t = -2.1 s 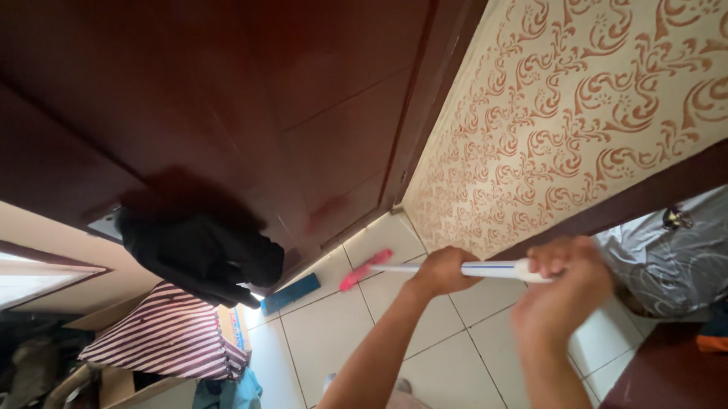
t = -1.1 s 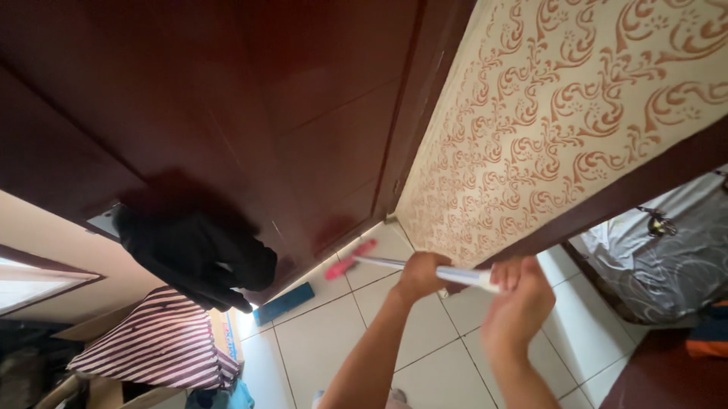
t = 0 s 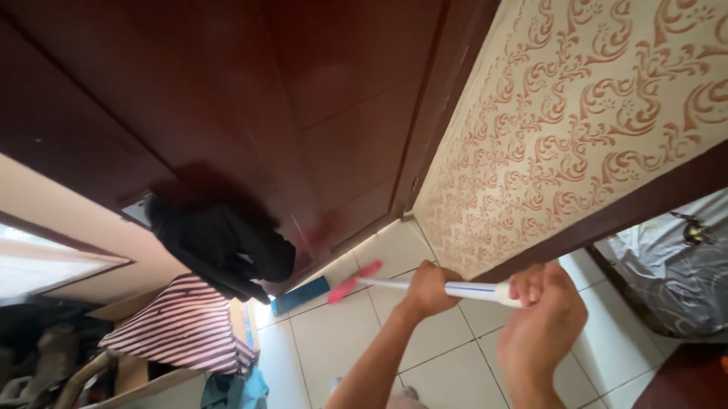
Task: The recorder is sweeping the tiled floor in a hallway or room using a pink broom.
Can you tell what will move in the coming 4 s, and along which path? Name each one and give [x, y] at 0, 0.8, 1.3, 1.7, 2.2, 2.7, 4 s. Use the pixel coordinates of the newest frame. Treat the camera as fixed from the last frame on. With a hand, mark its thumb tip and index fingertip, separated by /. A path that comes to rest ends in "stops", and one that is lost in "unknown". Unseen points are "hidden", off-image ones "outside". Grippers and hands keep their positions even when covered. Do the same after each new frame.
pink broom with white handle: [394, 284] [290, 333] [390, 278] [403, 285] [371, 374] [412, 291] [395, 312]
left hand: [459, 290]/[457, 292] [358, 289]/[360, 280] [436, 233]/[435, 242] [456, 229]/[454, 225] [393, 300]/[396, 304] [459, 230]/[456, 235] [447, 251]/[437, 243]
right hand: [547, 267]/[541, 296] [423, 222]/[429, 252] [495, 177]/[510, 204] [539, 136]/[552, 170] [430, 238]/[450, 252] [507, 202]/[524, 198] [503, 192]/[526, 208]

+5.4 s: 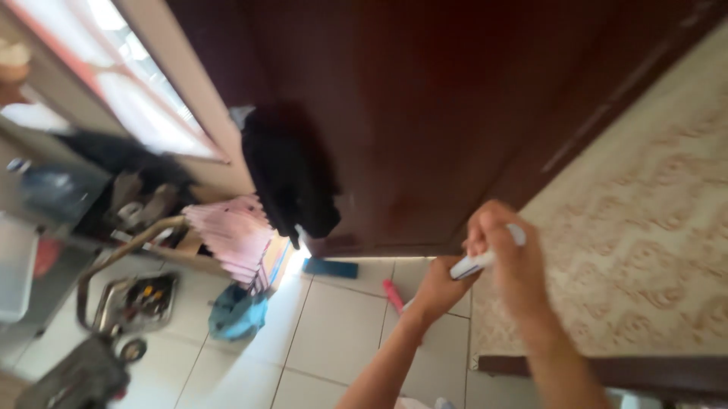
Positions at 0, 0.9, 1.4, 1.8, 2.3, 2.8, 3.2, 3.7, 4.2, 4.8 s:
pink broom with white handle: [461, 269] [461, 336] outside outside outside outside outside outside outside outside
left hand: [481, 279]/[477, 277] [464, 348]/[473, 337] outside outside outside outside outside outside outside outside
right hand: [483, 218]/[481, 244] [495, 309]/[498, 323] outside outside outside outside outside outside outside outside

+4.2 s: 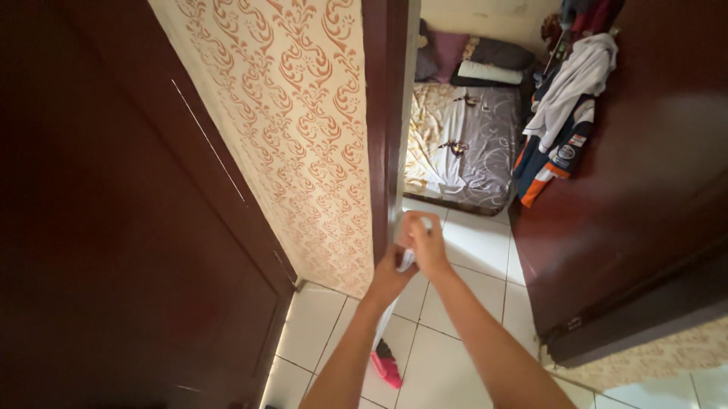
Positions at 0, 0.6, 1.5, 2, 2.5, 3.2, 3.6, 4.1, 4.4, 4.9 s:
pink broom with white handle: [383, 322] [367, 317] [359, 323] [308, 345] [407, 328] [339, 275] [312, 261] [283, 225] [277, 213] [258, 181]
left hand: [417, 264]/[406, 252] [386, 255]/[382, 255] [379, 271]/[369, 265] [377, 271]/[379, 265] [376, 279]/[374, 265] [360, 277]/[357, 274] [319, 239]/[313, 233] [286, 200]/[274, 201] [267, 193]/[259, 186] [274, 198]/[275, 198]
right hand: [408, 216]/[406, 215] [363, 211]/[358, 213] [355, 218]/[352, 226] [375, 214]/[367, 223] [320, 254]/[319, 257] [332, 232]/[335, 259] [282, 208]/[291, 224] [244, 142]/[247, 154] [229, 167]/[239, 181] [234, 126]/[243, 140]

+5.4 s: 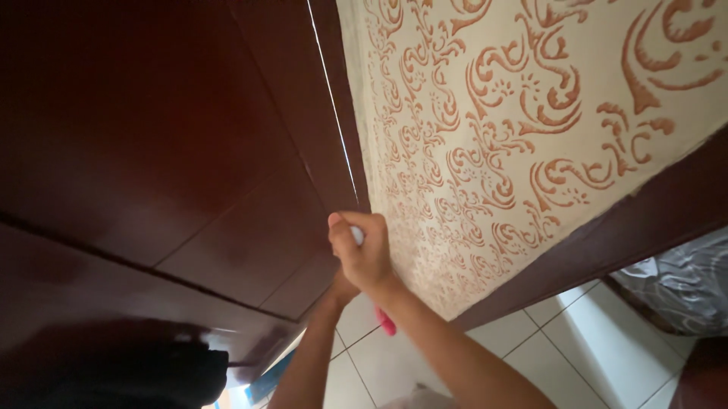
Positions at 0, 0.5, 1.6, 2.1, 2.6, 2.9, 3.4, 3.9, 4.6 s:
pink broom with white handle: [386, 322] [355, 314] [351, 338] [338, 270] [339, 279] [340, 282] [322, 317] [324, 335] outside
left hand: [380, 260]/[378, 239] [372, 268]/[370, 246] [359, 300]/[361, 278] [360, 306]/[361, 282] [358, 300]/[352, 270] [358, 299]/[354, 274] [346, 328]/[338, 295] [358, 359]/[349, 331] outside
right hand: [332, 218]/[339, 246] [336, 221]/[341, 249] [267, 234]/[286, 264] [287, 247]/[303, 277] [297, 256]/[314, 283] [286, 262]/[307, 292] [267, 304]/[288, 328] [240, 369]/[264, 407] outside

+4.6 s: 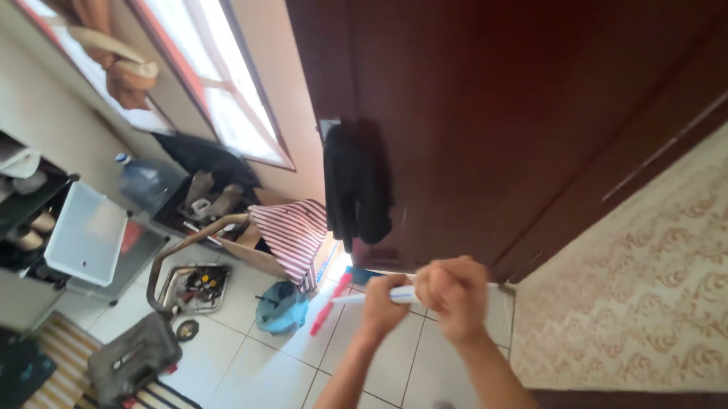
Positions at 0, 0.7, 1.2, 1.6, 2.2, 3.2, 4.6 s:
pink broom with white handle: [355, 299] [429, 317] [339, 360] [339, 382] [375, 406] [457, 308] [482, 297]
left hand: [407, 293]/[408, 287] [476, 277]/[477, 276] [387, 289]/[387, 301] [380, 315]/[378, 328] [425, 313]/[418, 304] [476, 295]/[470, 289] [497, 291]/[493, 288]
right hand: [441, 275]/[444, 301] [468, 245]/[462, 248] [425, 252]/[434, 276] [391, 283]/[395, 298] [421, 250]/[449, 279] [444, 278]/[473, 299] [485, 264]/[512, 286]

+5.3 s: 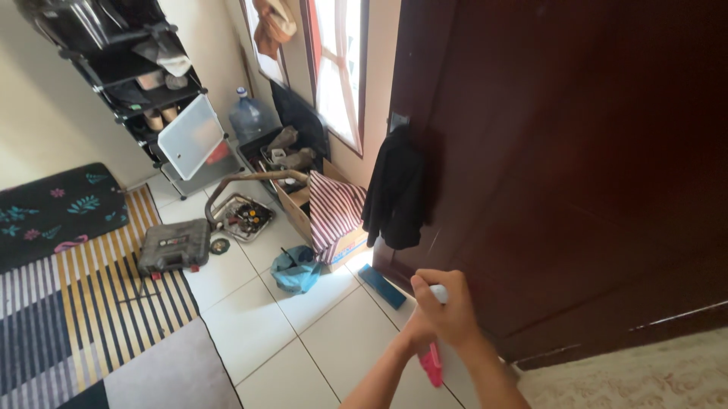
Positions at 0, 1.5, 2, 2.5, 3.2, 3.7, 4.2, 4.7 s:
pink broom with white handle: [430, 358] [394, 252] [377, 325] [321, 303] [402, 242] [356, 306] [419, 328] [423, 335]
left hand: [458, 320]/[458, 300] [407, 260]/[412, 254] [431, 252]/[432, 252] [386, 272]/[390, 261] [444, 287]/[451, 281] [430, 275]/[429, 267] [439, 283]/[438, 267] [469, 298]/[473, 286]
right hand: [414, 278]/[429, 293] [401, 199]/[398, 225] [416, 190]/[415, 219] [380, 240]/[384, 239] [380, 234]/[387, 248] [422, 229]/[419, 252] [403, 241]/[404, 249] [454, 238]/[459, 264]

